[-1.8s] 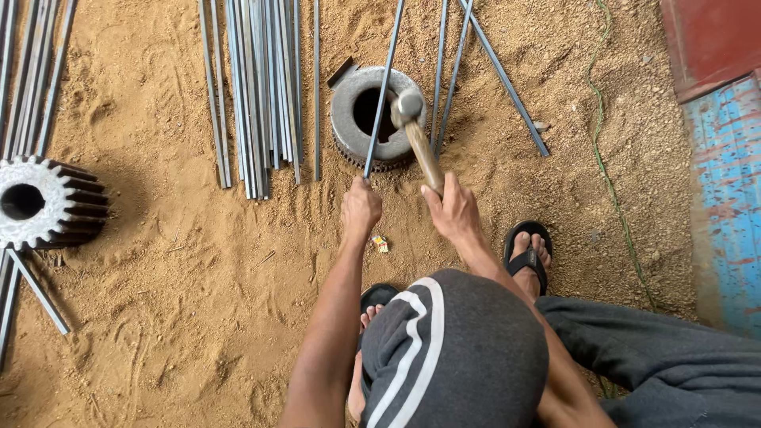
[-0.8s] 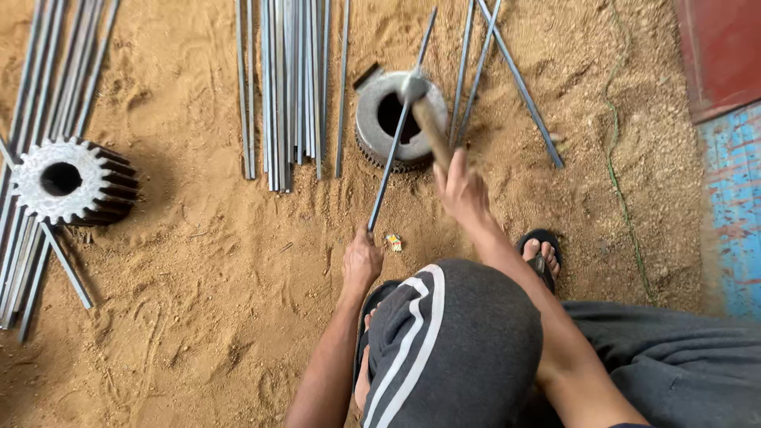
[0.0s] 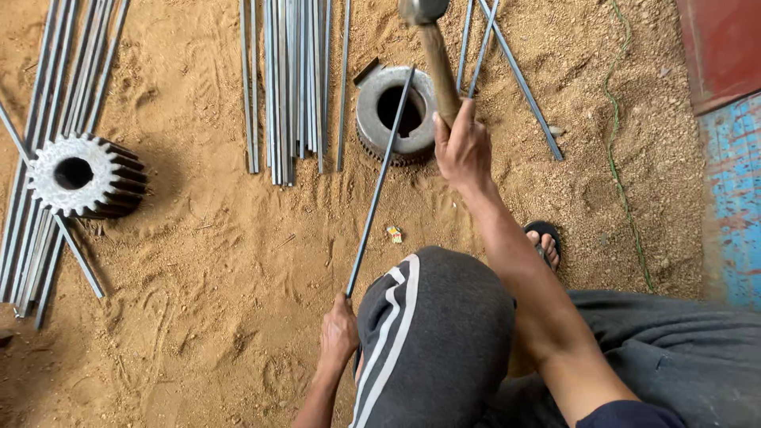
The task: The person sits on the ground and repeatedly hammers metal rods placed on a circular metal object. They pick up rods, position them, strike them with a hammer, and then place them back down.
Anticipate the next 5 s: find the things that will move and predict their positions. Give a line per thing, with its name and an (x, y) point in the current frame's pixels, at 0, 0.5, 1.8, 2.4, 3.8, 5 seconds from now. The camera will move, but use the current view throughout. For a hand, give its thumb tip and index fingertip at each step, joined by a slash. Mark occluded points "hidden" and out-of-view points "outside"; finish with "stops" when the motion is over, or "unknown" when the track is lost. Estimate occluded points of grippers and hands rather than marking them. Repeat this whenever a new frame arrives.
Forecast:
hammer with wooden handle: (439, 65) (444, 164) hidden hidden (433, 157) (453, 189)
blue-grey metal rod: (379, 187) (390, 166) (444, 73) (438, 92) (403, 90) (445, 75)
left hand: (345, 301)/(348, 306) (367, 279)/(365, 282) (450, 97)/(476, 92) (435, 111)/(456, 108) (385, 178)/(388, 189) (446, 94)/(470, 91)
right hand: (440, 116)/(450, 117) (448, 195)/(459, 197) (445, 204)/(470, 175) (447, 201)/(461, 193) (446, 197)/(456, 196) (447, 199)/(462, 193)

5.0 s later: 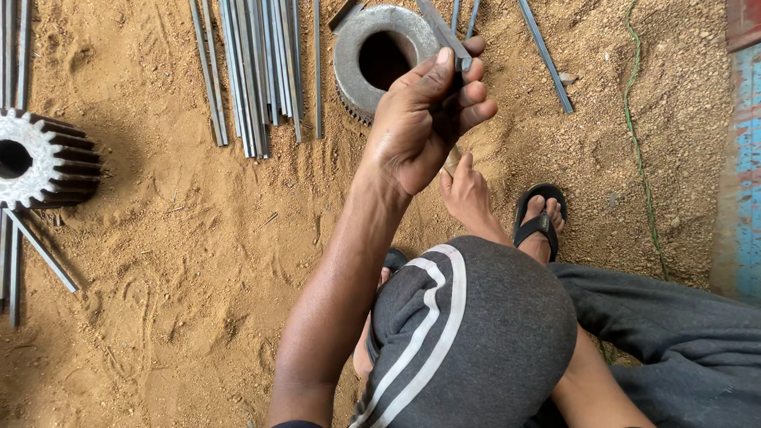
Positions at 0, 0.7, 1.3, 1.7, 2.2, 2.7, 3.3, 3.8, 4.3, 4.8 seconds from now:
hammer with wooden handle: (451, 159) (474, 196) (474, 196) (474, 196) (477, 177) (501, 79) (465, 88) (441, 113) (445, 93) (447, 106)
blue-grey metal rod: (438, 24) (442, 23) (548, 13) (396, 181) (355, 204) (345, 215) (355, 201) (357, 207) (356, 207) (366, 180)
left hand: (439, 53)/(474, 47) (447, 62)/(480, 57) (329, 126)/(308, 92) (335, 278)/(336, 287) (318, 273)/(324, 258) (325, 281)/(317, 272) (326, 283)/(322, 278) (328, 283)/(326, 281) (331, 278)/(332, 279) (340, 235)/(348, 241)
right hand: (443, 170)/(461, 162) (457, 125)/(475, 101) outside (453, 159)/(460, 157) (456, 202)/(460, 194) (485, 139)/(503, 124) (472, 136)/(482, 124) (456, 160)/(471, 141) (454, 150)/(469, 129) (454, 166)/(464, 149)

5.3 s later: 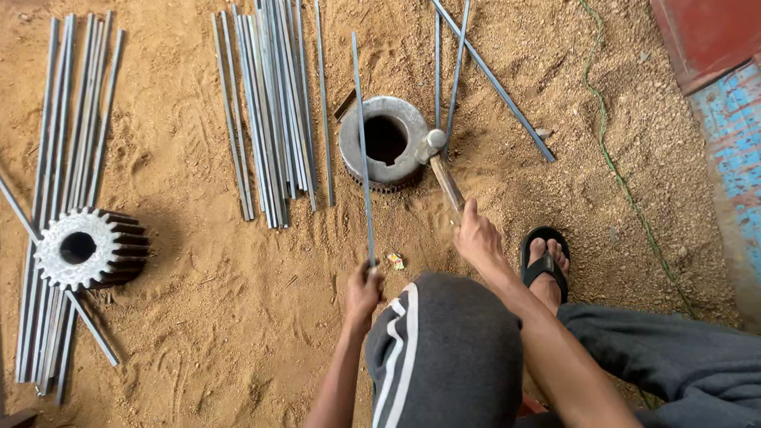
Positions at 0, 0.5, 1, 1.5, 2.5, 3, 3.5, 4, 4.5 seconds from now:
hammer with wooden handle: (444, 178) (444, 175) (449, 188) (449, 185) (411, 141) (436, 168) (450, 192) stops
blue-grey metal rod: (364, 155) (378, 137) (413, 106) (406, 122) (391, 124) (390, 144) (413, 101) stops
left hand: (378, 273)/(379, 263) (365, 233)/(383, 232) (411, 128)/(432, 121) (396, 137)/(426, 131) (383, 230)/(392, 230) (389, 228)/(405, 231) (424, 133)/(445, 128) (422, 130)/(448, 125) (424, 136)/(443, 126)
right hand: (461, 223)/(474, 200) (462, 219)/(471, 206) (459, 223)/(470, 206) (459, 223)/(471, 207) (433, 175)/(442, 162) (461, 213)/(471, 196) (455, 220)/(469, 195) (455, 218)/(467, 202) (456, 217)/(467, 201)

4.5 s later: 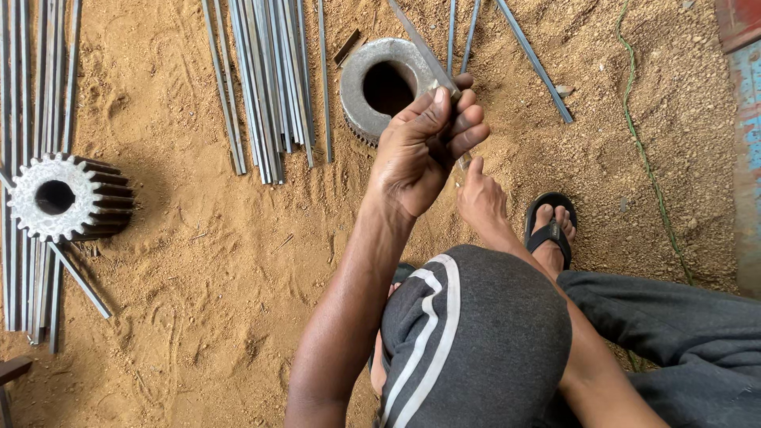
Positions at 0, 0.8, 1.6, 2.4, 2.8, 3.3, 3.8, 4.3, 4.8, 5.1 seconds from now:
hammer with wooden handle: (464, 159) (455, 129) (455, 150) (435, 156) (431, 154) (436, 158) (435, 157) (440, 158) (449, 145) (441, 149)
blue-grey metal rod: (421, 43) (408, 76) (471, 49) stops
grey metal rod: (325, 64) (325, 64) (325, 64) (325, 64) (325, 64) outside outside (540, 173) (442, 125) (417, 98)
left hand: (440, 92)/(463, 79) (411, 151)/(436, 146) (380, 198)/(377, 194) (322, 162)/(323, 173) (324, 158)/(317, 156) (326, 155)/(325, 167) (332, 114)/(341, 122) (394, 229)/(400, 230) (391, 211)/(401, 216) (403, 207)/(413, 212)
right hand: (464, 184)/(477, 166) (468, 184)/(478, 168) (469, 196)/(479, 184) (458, 192)/(465, 179) (455, 194)/(462, 181) (460, 194)/(467, 180) (462, 195)/(465, 186) (455, 208)/(468, 190) (463, 199)/(474, 182) (460, 199)/(471, 180)

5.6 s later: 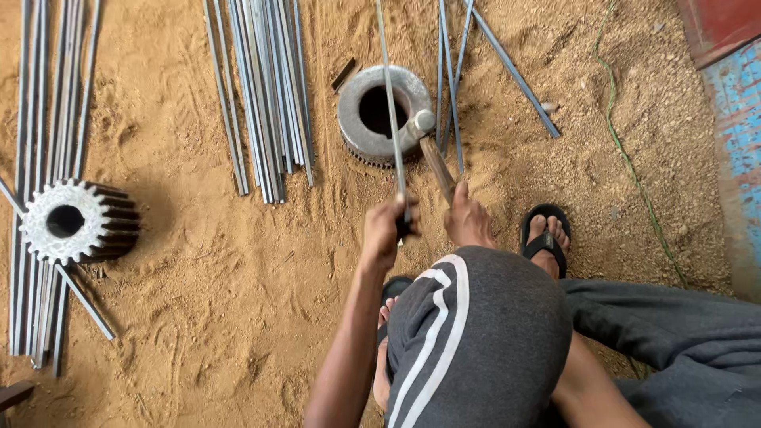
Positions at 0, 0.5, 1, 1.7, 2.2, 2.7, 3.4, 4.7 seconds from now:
hammer with wooden handle: (434, 158) (442, 165) (439, 160) (440, 94) (435, 85) (441, 139) (453, 177) (436, 101)
grey metal rod: (391, 97) (414, 52) (397, 75) (391, 71) (390, 104) (392, 116) (419, 63) (384, 140)
left hand: (398, 200)/(415, 206) (422, 82)/(446, 79) (393, 115)/(416, 110) (380, 182)/(388, 194) (378, 211)/(389, 219) (381, 229)/(391, 240) (434, 101)/(459, 94) (364, 255)/(373, 276)
right hand: (452, 203)/(464, 178) (452, 208)/(465, 184) (453, 208)/(462, 192) (453, 145)/(462, 132) (452, 149)/(462, 130) (459, 185)/(477, 165) (454, 196)/(470, 170) (451, 156)/(462, 138)

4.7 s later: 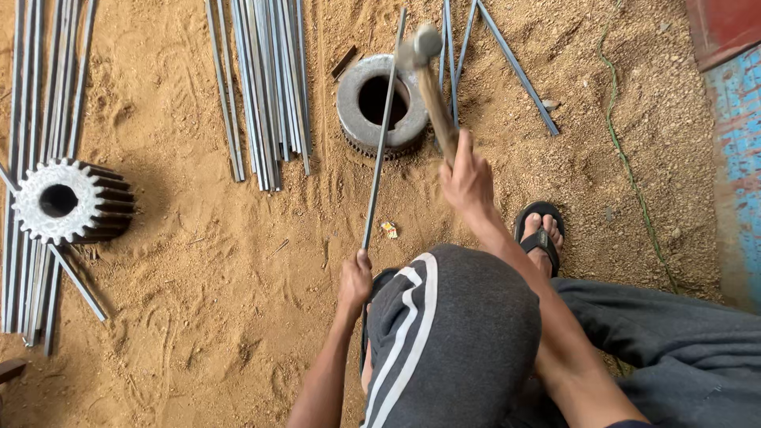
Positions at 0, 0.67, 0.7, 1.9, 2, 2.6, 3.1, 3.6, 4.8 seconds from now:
hammer with wooden handle: (434, 99) (419, 63) (420, 68) (434, 147) (434, 145) (439, 149) (438, 148) (439, 152) (436, 145)
grey metal rod: (383, 136) (372, 192) (374, 192) (386, 35) (383, 34) (393, 35) (403, 19) (400, 27) (380, 56)
left hand: (360, 249)/(369, 270) (347, 308)/(353, 324) (347, 309)/(353, 325) (379, 141)/(392, 158) (379, 138)/(393, 156) (400, 80)/(424, 83) (411, 45)/(431, 45) (409, 49)/(433, 44) (391, 136)/(408, 130)
right hand: (448, 154)/(458, 136) (435, 115)/(448, 96) (435, 115)/(448, 95) (451, 187)/(465, 168) (454, 189)/(467, 168) (453, 191)/(467, 169) (452, 192)/(463, 173) (452, 193)/(461, 177) (448, 191)/(464, 172)

